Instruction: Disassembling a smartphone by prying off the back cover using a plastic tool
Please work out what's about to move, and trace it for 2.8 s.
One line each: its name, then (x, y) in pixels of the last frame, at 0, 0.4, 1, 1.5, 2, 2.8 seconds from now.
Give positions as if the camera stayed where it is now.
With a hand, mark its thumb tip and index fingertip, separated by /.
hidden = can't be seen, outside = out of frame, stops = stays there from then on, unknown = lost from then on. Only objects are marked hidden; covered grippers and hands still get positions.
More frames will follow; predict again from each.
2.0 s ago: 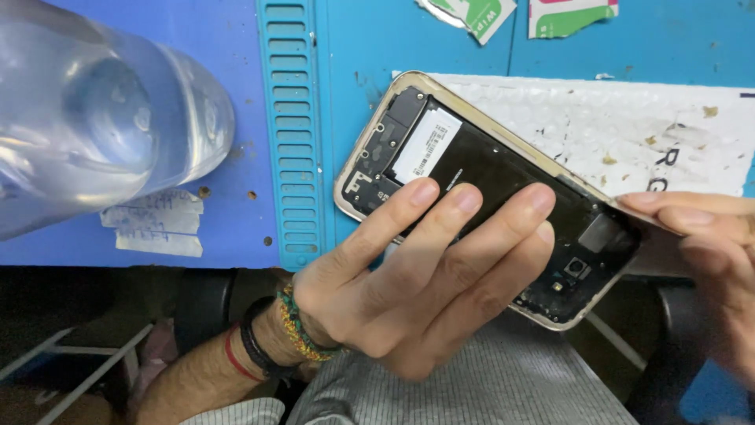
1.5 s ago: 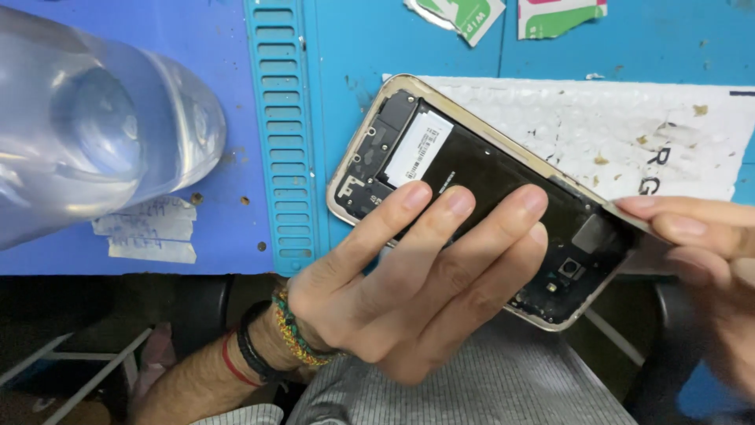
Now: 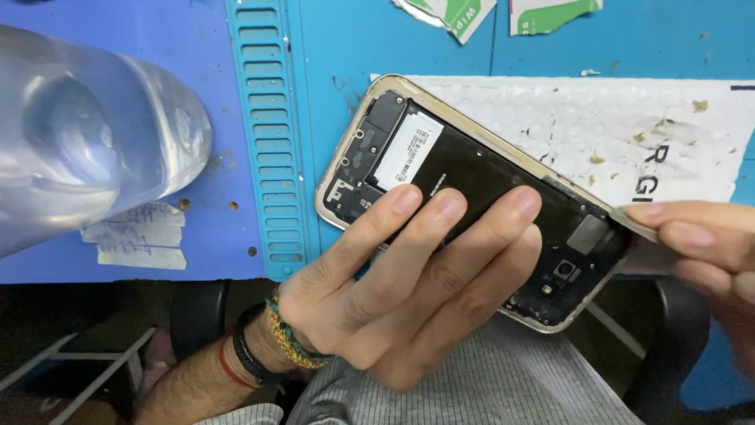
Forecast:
thin flat pry tool: (639, 228) (619, 213) (607, 202) (602, 202) (603, 207) (613, 199)
right hand: (732, 255)/(664, 223) (689, 253)/(635, 221) (668, 229)/(627, 203) (689, 252)/(645, 215) (717, 254)/(652, 218) (693, 235)/(641, 204)

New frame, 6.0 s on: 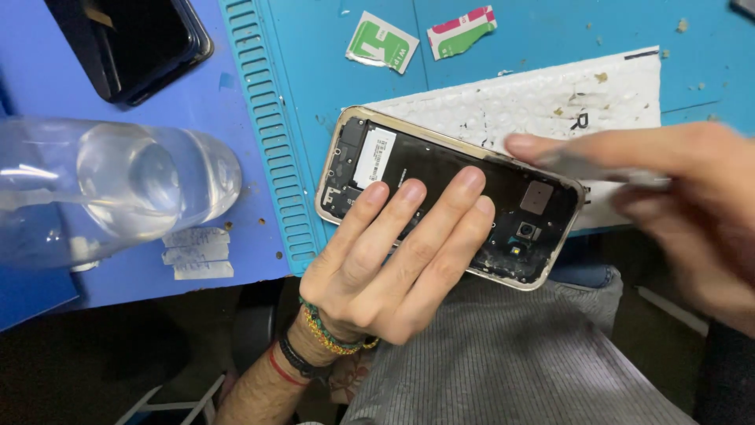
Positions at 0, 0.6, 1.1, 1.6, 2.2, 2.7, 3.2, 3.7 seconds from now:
thin flat pry tool: (602, 170) hidden hidden hidden hidden (573, 186) (604, 163) (657, 125)
left hand: (479, 218)/(487, 195) (472, 222)/(489, 195) (472, 213)/(481, 193) (473, 216)/(486, 194) (471, 221)/(486, 197) (473, 218)/(480, 200) (464, 219)/(474, 198) (462, 222)/(468, 203)

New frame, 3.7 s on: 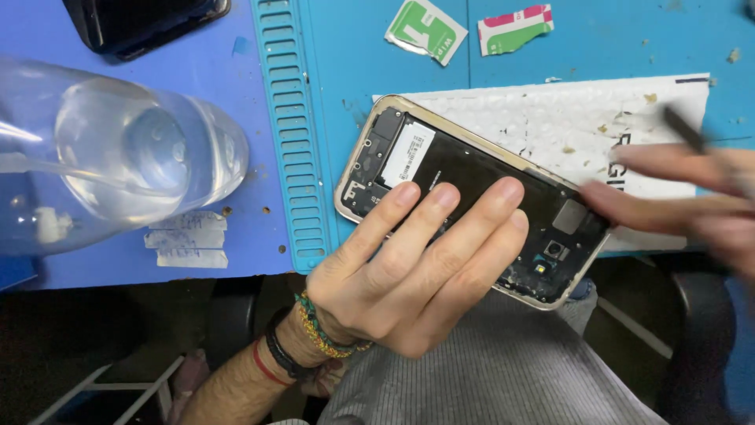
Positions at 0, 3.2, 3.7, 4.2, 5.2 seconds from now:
thin flat pry tool: (708, 149) hidden hidden (653, 193) (632, 186)
left hand: (513, 231)/(522, 212) (505, 221)/(518, 192) stops

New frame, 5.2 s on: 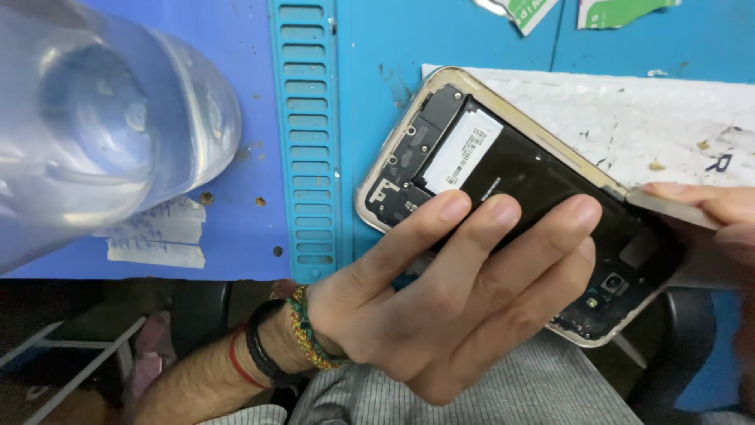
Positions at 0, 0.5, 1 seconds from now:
right hand: (743, 239)/(682, 200) (730, 249)/(690, 209) (730, 304)/(698, 213)

